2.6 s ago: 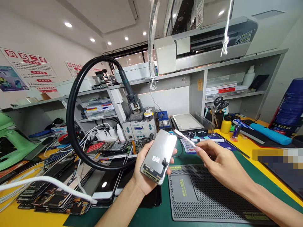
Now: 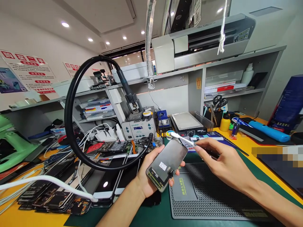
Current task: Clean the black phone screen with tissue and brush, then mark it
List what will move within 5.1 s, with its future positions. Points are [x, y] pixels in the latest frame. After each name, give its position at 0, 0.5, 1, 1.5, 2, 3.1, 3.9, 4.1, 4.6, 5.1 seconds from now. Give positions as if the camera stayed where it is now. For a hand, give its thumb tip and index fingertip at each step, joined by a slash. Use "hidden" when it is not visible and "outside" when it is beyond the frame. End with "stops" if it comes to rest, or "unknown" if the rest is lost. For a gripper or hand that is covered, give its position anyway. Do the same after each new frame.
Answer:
black phone screen with silver back: [167, 165] [167, 166] [167, 165] [168, 166] [170, 167] [171, 169] [171, 168] [169, 163] [166, 159] [159, 154]
white toothbrush with black grip: [198, 148] [195, 150] [192, 155] [188, 160] [186, 164] [181, 165] [183, 163] [182, 167] [182, 173] [183, 173]
left hand: [163, 145]/[183, 154] [163, 145]/[185, 156] [163, 146]/[184, 156] [165, 150]/[185, 160] [166, 151]/[185, 163] [170, 154]/[185, 162] [167, 150]/[184, 162] [163, 146]/[180, 155] [160, 145]/[178, 148] [151, 141]/[168, 140]
right hand: [195, 150]/[194, 149] [194, 154]/[192, 152] [192, 161]/[189, 158] [189, 168]/[186, 164] [189, 172]/[184, 167] [185, 175]/[179, 170] [185, 172]/[179, 166] [184, 174]/[179, 168] [185, 177]/[179, 172] [186, 179]/[183, 173]

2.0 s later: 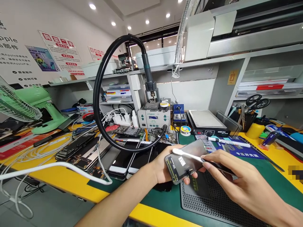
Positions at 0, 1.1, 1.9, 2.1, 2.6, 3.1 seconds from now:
black phone screen with silver back: [186, 161] [186, 163] [187, 162] [185, 156] [182, 152] [176, 145]
white toothbrush with black grip: [205, 162] [201, 161] [204, 160] [202, 163] [200, 169] [202, 169]
left hand: [182, 145]/[204, 161] [187, 148]/[203, 160] [184, 144]/[203, 159] [181, 139]/[199, 152] [177, 137]/[197, 144] [169, 132]/[188, 134]
right hand: [209, 171]/[203, 164] [205, 172]/[198, 165] [205, 169]/[199, 162] [204, 171]/[199, 164] [203, 174]/[197, 168] [205, 176]/[201, 170]

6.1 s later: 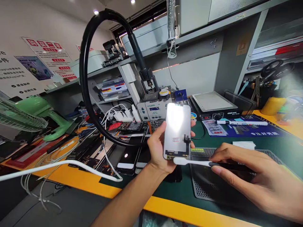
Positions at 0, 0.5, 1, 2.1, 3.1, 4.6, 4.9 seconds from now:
black phone screen with silver back: [178, 131] [180, 132] [179, 132] [210, 144] [168, 127] [172, 129] [172, 129]
white toothbrush with black grip: hidden hidden hidden [251, 135] [231, 150] [233, 138] [231, 151]
left hand: [166, 122]/[188, 116] [167, 122]/[190, 119] [168, 122]/[188, 119] [207, 148]/[205, 129] [183, 126]/[183, 121] [188, 130]/[191, 134] [187, 130]/[190, 132]

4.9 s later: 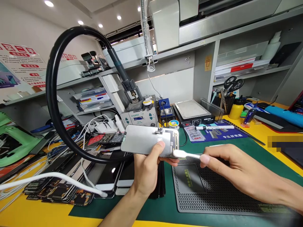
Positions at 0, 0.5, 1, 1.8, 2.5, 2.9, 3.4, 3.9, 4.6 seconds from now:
black phone screen with silver back: [150, 141] [150, 141] [150, 141] [159, 144] [163, 145] [163, 145] [163, 146] [163, 146] [160, 146]
white toothbrush with black grip: [205, 158] [208, 144] [203, 157] [206, 142] [205, 145] [205, 145] [204, 146] [204, 146] [207, 149]
left hand: [164, 141]/[167, 143] [164, 141]/[167, 144] [165, 142]/[168, 146] [164, 142]/[167, 152] [163, 143]/[162, 154] [163, 144]/[163, 154] [164, 145]/[164, 157] [164, 145]/[166, 157] [163, 145]/[163, 156]
right hand: [199, 154]/[213, 169] [203, 148]/[211, 162] [199, 154]/[211, 168] [202, 137]/[200, 155] [201, 145]/[208, 160] [202, 146]/[210, 161] [200, 147]/[214, 162] [199, 148]/[211, 162] [202, 154]/[207, 159]

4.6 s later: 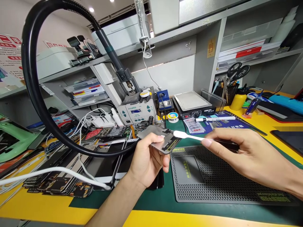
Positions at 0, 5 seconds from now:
left hand: [161, 137]/[161, 149] [166, 140]/[168, 149]

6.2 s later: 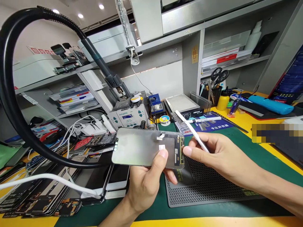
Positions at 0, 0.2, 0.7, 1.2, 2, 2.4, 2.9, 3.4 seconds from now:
black phone screen with silver back: [148, 148] [149, 148] [151, 148] [151, 147] [158, 150] [162, 150] [176, 155] [186, 153]
white toothbrush with black grip: [196, 136] [198, 136] [197, 134] [194, 139] [201, 139] [200, 139] [209, 153] [219, 124]
left hand: [167, 149]/[172, 161] [167, 150]/[172, 162] [168, 149]/[171, 158] [167, 149]/[170, 159] [165, 148]/[168, 152] [162, 149]/[162, 165] [169, 153]/[171, 174] [155, 146]/[160, 152]
right hand: [184, 153]/[198, 158] [184, 150]/[198, 156] [184, 147]/[200, 156] [182, 155]/[192, 161] [189, 144]/[206, 155] [188, 149]/[200, 161] [189, 157]/[188, 160] [197, 135]/[207, 139]

